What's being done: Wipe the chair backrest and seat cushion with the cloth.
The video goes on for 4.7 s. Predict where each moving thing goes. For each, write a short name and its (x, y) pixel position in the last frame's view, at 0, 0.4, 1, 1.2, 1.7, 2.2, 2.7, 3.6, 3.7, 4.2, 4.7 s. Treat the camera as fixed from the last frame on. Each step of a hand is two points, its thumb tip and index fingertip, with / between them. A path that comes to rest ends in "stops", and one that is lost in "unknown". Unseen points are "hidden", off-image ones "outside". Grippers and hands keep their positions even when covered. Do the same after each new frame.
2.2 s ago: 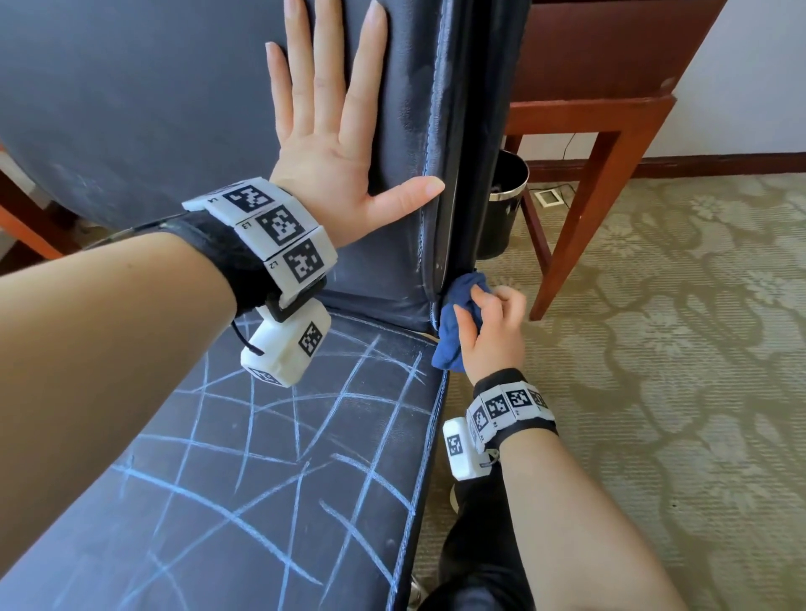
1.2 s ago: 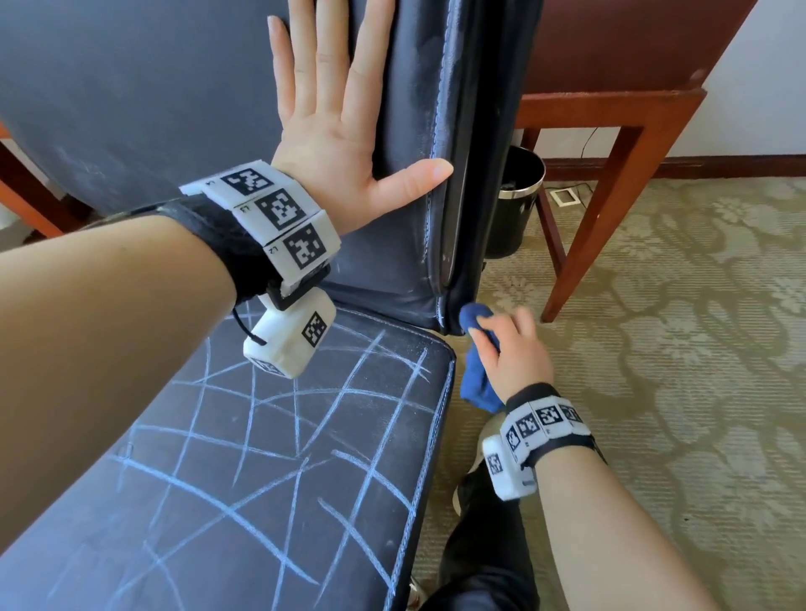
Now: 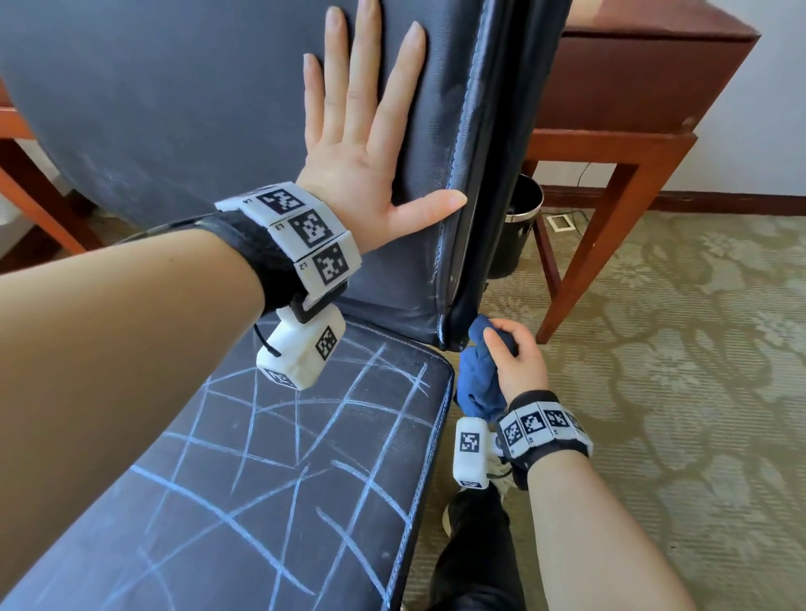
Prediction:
blue cloth: (480, 370) (474, 366) (443, 359) (444, 371) (504, 439) (447, 352) (467, 357) (471, 145) (462, 130) (447, 337) (439, 227)
black leather swivel chair: (264, 315) (264, 315) (264, 315) (264, 315) (264, 315) (264, 315) (264, 315) (242, 284) (236, 286) (243, 284) (243, 293)
left hand: (469, 176)/(392, 48) (470, 174)/(392, 47) (460, 173)/(386, 53) (461, 172)/(387, 50) (459, 171)/(386, 57) (459, 174)/(386, 51) (437, 149)/(372, 57) (357, 171)/(340, 32) (367, 174)/(350, 17) (386, 170)/(371, 26) (388, 171)/(374, 26)
right hand: (487, 330)/(488, 323) (478, 337)/(480, 330) (431, 361)/(437, 354) (445, 342)/(449, 349) (516, 394)/(508, 385) (448, 326)/(451, 324) (470, 336)/(472, 340) (488, 94)/(511, 39) (467, 65)/(484, 14) (438, 296)/(436, 286) (445, 180)/(443, 177)

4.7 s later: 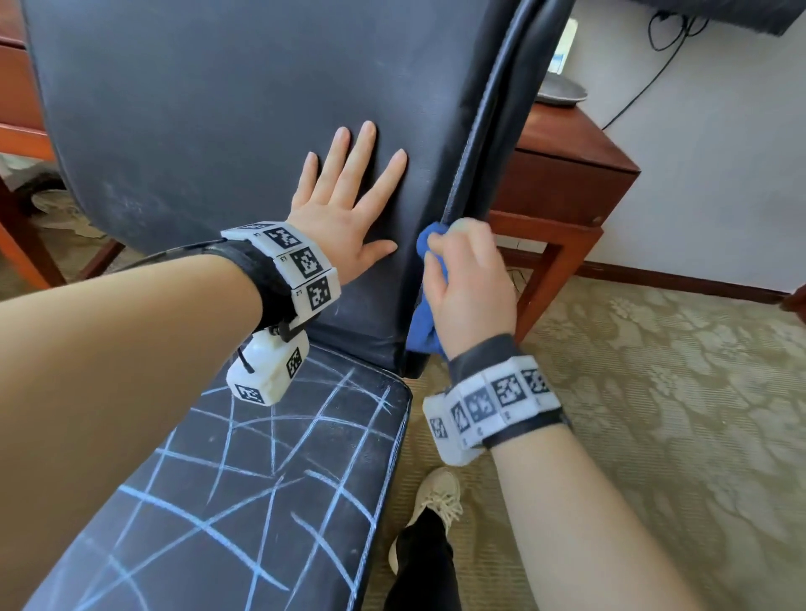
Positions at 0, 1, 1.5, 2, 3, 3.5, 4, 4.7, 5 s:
blue cloth: (427, 290) (425, 264) (481, 279) (411, 353) (422, 316) (424, 361) (400, 360) (346, 313) (274, 289)
black leather swivel chair: (271, 330) (270, 319) (297, 329) (301, 326) (312, 331) (315, 333) (317, 335) (233, 303) (158, 304)
left hand: (389, 242)/(396, 151) (386, 265)/(404, 112) (388, 270)/(401, 117) (386, 257)/(392, 117) (390, 257)/(387, 122) (392, 257)/(384, 121) (390, 255)/(388, 122) (176, 223)/(242, 173) (70, 218)/(138, 175)
right hand: (434, 257)/(432, 254) (436, 235)/(439, 230) (503, 246)/(504, 238) (429, 320)/(428, 317) (450, 296)/(451, 296) (453, 333)/(453, 332) (424, 329)/(426, 327) (381, 282)/(392, 283) (295, 263)/(322, 266)

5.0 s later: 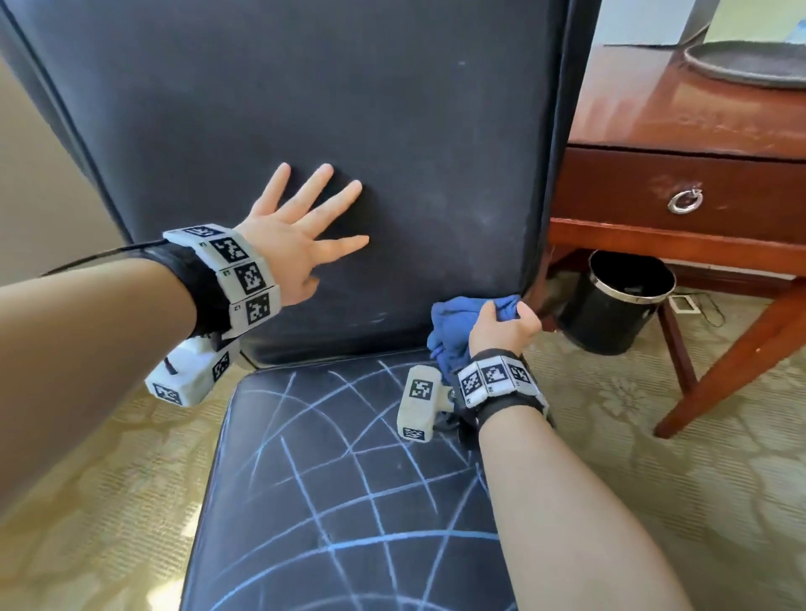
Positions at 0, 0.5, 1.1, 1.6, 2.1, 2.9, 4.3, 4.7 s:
blue cloth: (461, 330) (238, 422) (418, 238) (360, 236) (313, 127) (153, 214) (283, 403) (275, 426)
black leather swivel chair: (371, 346) (324, 362) (332, 367) (327, 371) (323, 358) (337, 346) (343, 358) (343, 358)
left hand: (320, 273)/(370, 232) (207, 313)/(259, 266) (249, 257)/(292, 198) (153, 270)/(194, 203) outside/(8, 80) outside (80, 415)/(60, 318) (119, 462)/(78, 369)
right hand: (486, 306)/(511, 307) (261, 384)/(271, 366) (436, 212)/(453, 187) (371, 191)/(376, 174) (319, 64)/(317, 41) (129, 152)/(141, 142) (272, 374)/(270, 384) (259, 401)/(250, 412)

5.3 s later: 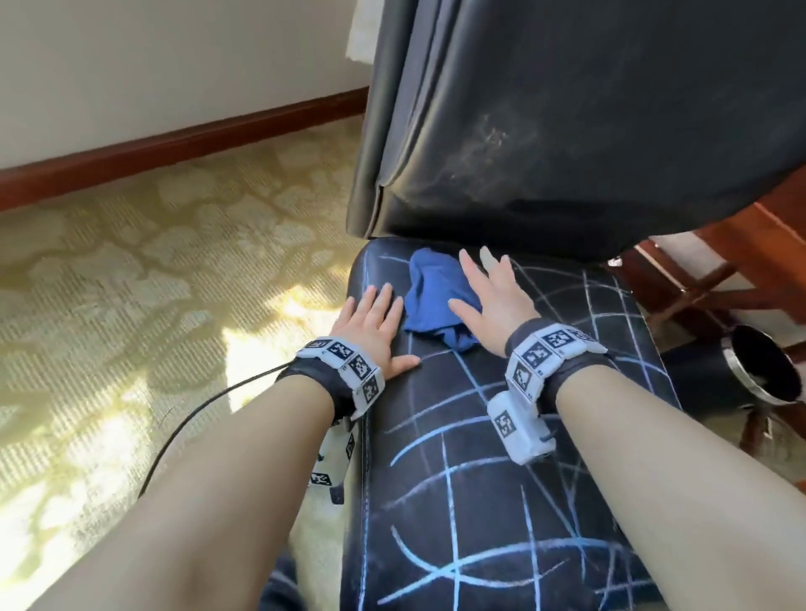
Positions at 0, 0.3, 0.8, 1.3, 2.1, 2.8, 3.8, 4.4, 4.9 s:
blue cloth: (437, 297) (430, 300) (424, 292) (421, 282) (390, 266) (400, 269) (382, 270) (448, 286) (489, 284)
black leather swivel chair: (504, 258) (504, 258) (504, 258) (504, 258) (504, 258) (504, 258) (504, 258) (494, 254) (487, 258)
left hand: (418, 357)/(398, 294) (412, 356)/(389, 292) (403, 364)/(381, 298) (403, 362)/(384, 305) (406, 365)/(384, 311) (406, 366)/(386, 311) (400, 408)/(390, 336) (391, 386)/(394, 320) (410, 306)/(394, 255)
right hand: (451, 299)/(460, 251) (415, 297)/(416, 255) (410, 291)/(417, 242) (409, 280)/(411, 240) (366, 281)/(345, 261) (400, 265)/(385, 241) (366, 286)/(344, 268) (425, 300)/(413, 269) (460, 293)/(450, 262)

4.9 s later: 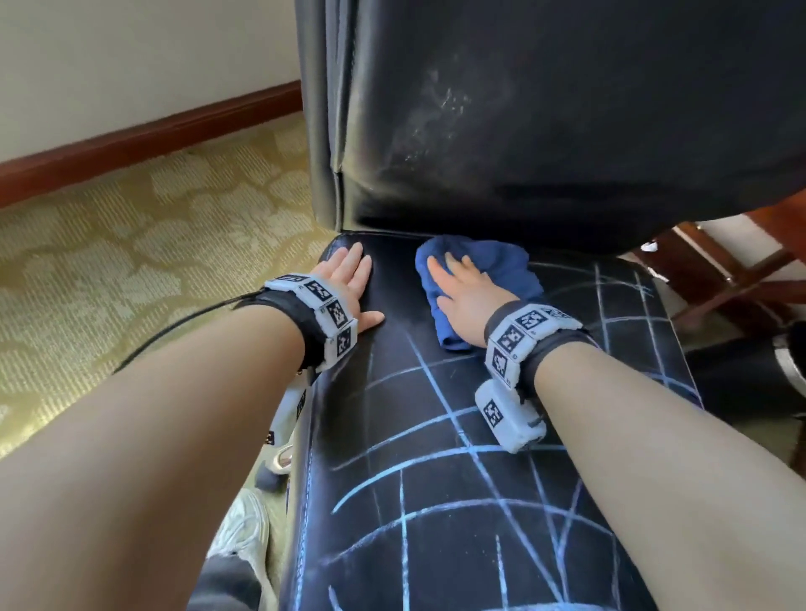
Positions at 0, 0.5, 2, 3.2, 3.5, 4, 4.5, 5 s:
blue cloth: (479, 283) (510, 295) (588, 293) (648, 363) (682, 384) (700, 412) (714, 467) (715, 479)
black leather swivel chair: (491, 247) (484, 245) (486, 244) (558, 268) (569, 271) (595, 287) (614, 306) (634, 325)
left hand: (382, 310)/(366, 249) (375, 320)/(359, 259) (480, 316)/(472, 265) (532, 329)/(543, 276) (536, 329)/(550, 279) (596, 390)/(602, 332) (595, 409)/(615, 353) (613, 457)/(626, 372)
right hand: (442, 294)/(433, 256) (469, 307)/(464, 266) (554, 297)/(551, 260) (608, 359)/(600, 318) (651, 373)/(651, 330) (681, 399)/(683, 363) (710, 455)/(722, 416) (704, 466)/(721, 427)

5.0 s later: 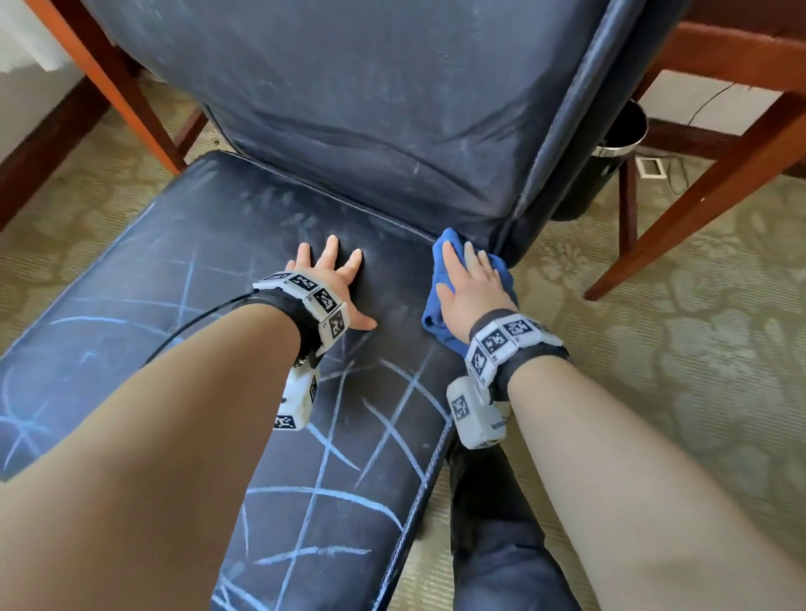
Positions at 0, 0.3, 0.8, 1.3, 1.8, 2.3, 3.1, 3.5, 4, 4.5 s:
blue cloth: (461, 287) (470, 318) (463, 298) (469, 305) (428, 262) (410, 247) (465, 309) (377, 235) (187, 220) (56, 289)
black leather swivel chair: (346, 204) (350, 207) (337, 203) (337, 202) (334, 199) (323, 196) (356, 213) (285, 193) (164, 207) (144, 216)
left hand: (376, 325)/(360, 248) (376, 329)/(363, 252) (374, 321)/(356, 246) (373, 320)/(356, 245) (375, 316)/(356, 244) (329, 298)/(336, 250) (332, 314)/(350, 265) (188, 281)/(190, 241) (91, 347)/(123, 307) (92, 384)/(119, 334)
right hand: (443, 284)/(448, 243) (429, 329)/(432, 283) (442, 300)/(450, 255) (464, 294)/(478, 252) (415, 252)/(423, 235) (392, 240)/(387, 209) (453, 301)/(451, 268) (386, 234)/(378, 249) (204, 241)/(198, 237) (38, 303)/(20, 286)

